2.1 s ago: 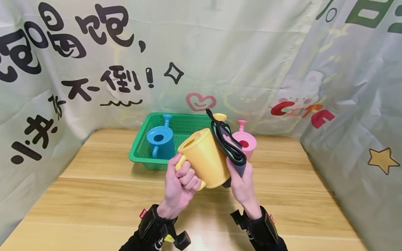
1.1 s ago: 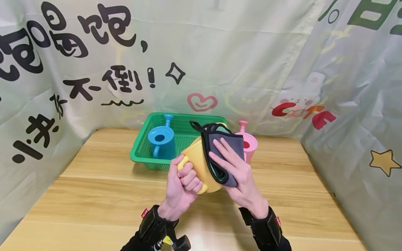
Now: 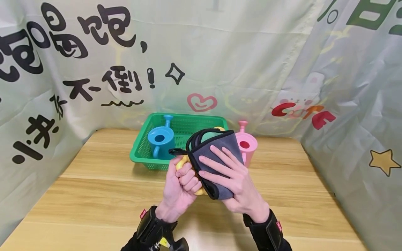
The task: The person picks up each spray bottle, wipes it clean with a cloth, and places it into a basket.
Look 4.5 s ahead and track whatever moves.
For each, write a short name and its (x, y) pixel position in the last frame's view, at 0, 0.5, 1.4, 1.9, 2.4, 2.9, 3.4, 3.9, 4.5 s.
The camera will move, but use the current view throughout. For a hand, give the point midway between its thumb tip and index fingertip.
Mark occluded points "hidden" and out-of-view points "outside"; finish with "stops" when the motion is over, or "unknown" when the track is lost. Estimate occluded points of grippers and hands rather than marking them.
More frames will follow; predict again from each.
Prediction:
yellow watering can: (192, 169) (192, 169) (191, 167) (186, 164) (186, 162) (191, 162) (195, 163) (200, 164) (200, 166)
left hand: (184, 167) (181, 167) (175, 164) (172, 164) (174, 164) (176, 164) (180, 166) stops
right hand: (211, 180) (213, 181) (216, 180) (212, 183) (212, 182) (215, 179) (214, 173) (220, 160) (216, 161)

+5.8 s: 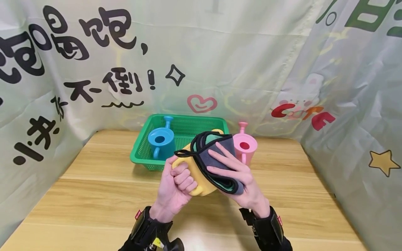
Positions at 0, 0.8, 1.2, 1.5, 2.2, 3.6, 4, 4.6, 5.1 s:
yellow watering can: (197, 173) (199, 174) (197, 171) (194, 174) (189, 165) (183, 148) (187, 155) (188, 157) (180, 151)
folded gray and green cloth: (217, 161) (216, 157) (216, 159) (214, 162) (212, 160) (210, 158) (211, 155) (210, 154) (207, 158)
left hand: (178, 167) (184, 169) (181, 168) (178, 167) (178, 167) (175, 158) stops
right hand: (216, 179) (212, 169) (213, 173) (212, 181) (208, 175) (207, 173) (208, 168) (206, 168) (203, 174)

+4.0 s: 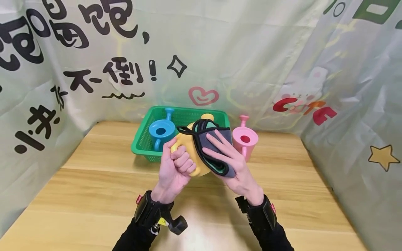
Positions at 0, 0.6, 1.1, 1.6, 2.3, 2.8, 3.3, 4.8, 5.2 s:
yellow watering can: (189, 148) (190, 150) (182, 143) (181, 146) (184, 145) (186, 146) (186, 146) (192, 148) (188, 145)
left hand: (176, 150) (177, 151) (177, 151) (178, 152) (181, 154) (184, 156) (183, 155) (183, 157) (185, 158)
right hand: (210, 160) (207, 160) (204, 166) (205, 167) (204, 165) (205, 164) (207, 164) (209, 158) (205, 161)

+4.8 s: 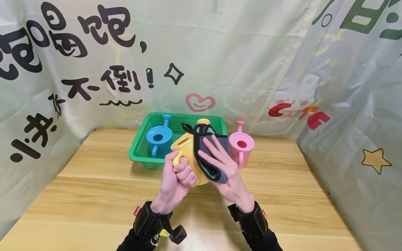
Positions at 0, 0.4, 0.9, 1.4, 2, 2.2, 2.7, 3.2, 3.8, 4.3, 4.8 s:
yellow watering can: (189, 153) (184, 150) (184, 149) (188, 150) (187, 149) (181, 148) (184, 147) (188, 147) (188, 144) (196, 146) (197, 149)
folded gray and green cloth: (210, 152) (209, 154) (209, 152) (211, 151) (210, 152) (207, 153) (209, 153) (213, 151) (219, 154) (224, 158) (230, 157)
left hand: (180, 162) (182, 163) (183, 164) (184, 166) (179, 164) (178, 163) (180, 165) (184, 168) (192, 176) (200, 182) (203, 186)
right hand: (205, 163) (201, 165) (203, 164) (205, 161) (205, 163) (202, 167) (204, 166) (209, 160) (217, 157) (232, 153) (241, 143)

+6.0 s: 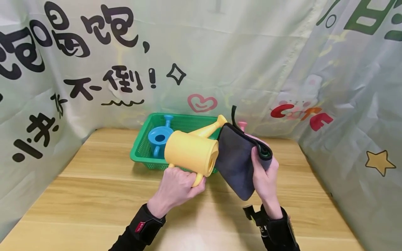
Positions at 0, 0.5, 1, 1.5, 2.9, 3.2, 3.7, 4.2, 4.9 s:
yellow watering can: (192, 152) (197, 153) (183, 153) (196, 154) (179, 158) (180, 158) (181, 157) (181, 158) (187, 174)
folded gray and green cloth: (240, 159) (223, 140) (212, 144) (220, 101) (197, 141) (194, 141) (196, 141) (197, 142) (199, 147)
left hand: (198, 184) (203, 184) (195, 178) (197, 182) (195, 176) (195, 177) (193, 176) stops
right hand: (255, 141) (221, 135) (209, 148) (226, 86) (196, 155) (196, 155) (201, 156) (203, 156) (200, 162)

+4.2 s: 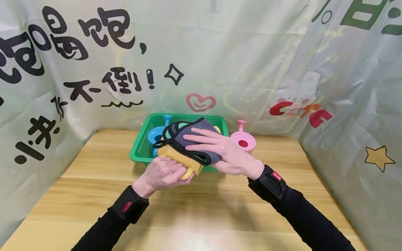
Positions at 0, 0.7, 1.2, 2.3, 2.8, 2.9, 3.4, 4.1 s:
yellow watering can: (178, 157) (184, 173) (185, 172) (178, 161) (179, 160) (179, 161) (177, 162) (185, 160)
left hand: (188, 174) (189, 173) (190, 173) (190, 177) (192, 179) (192, 179) (191, 177) (194, 180)

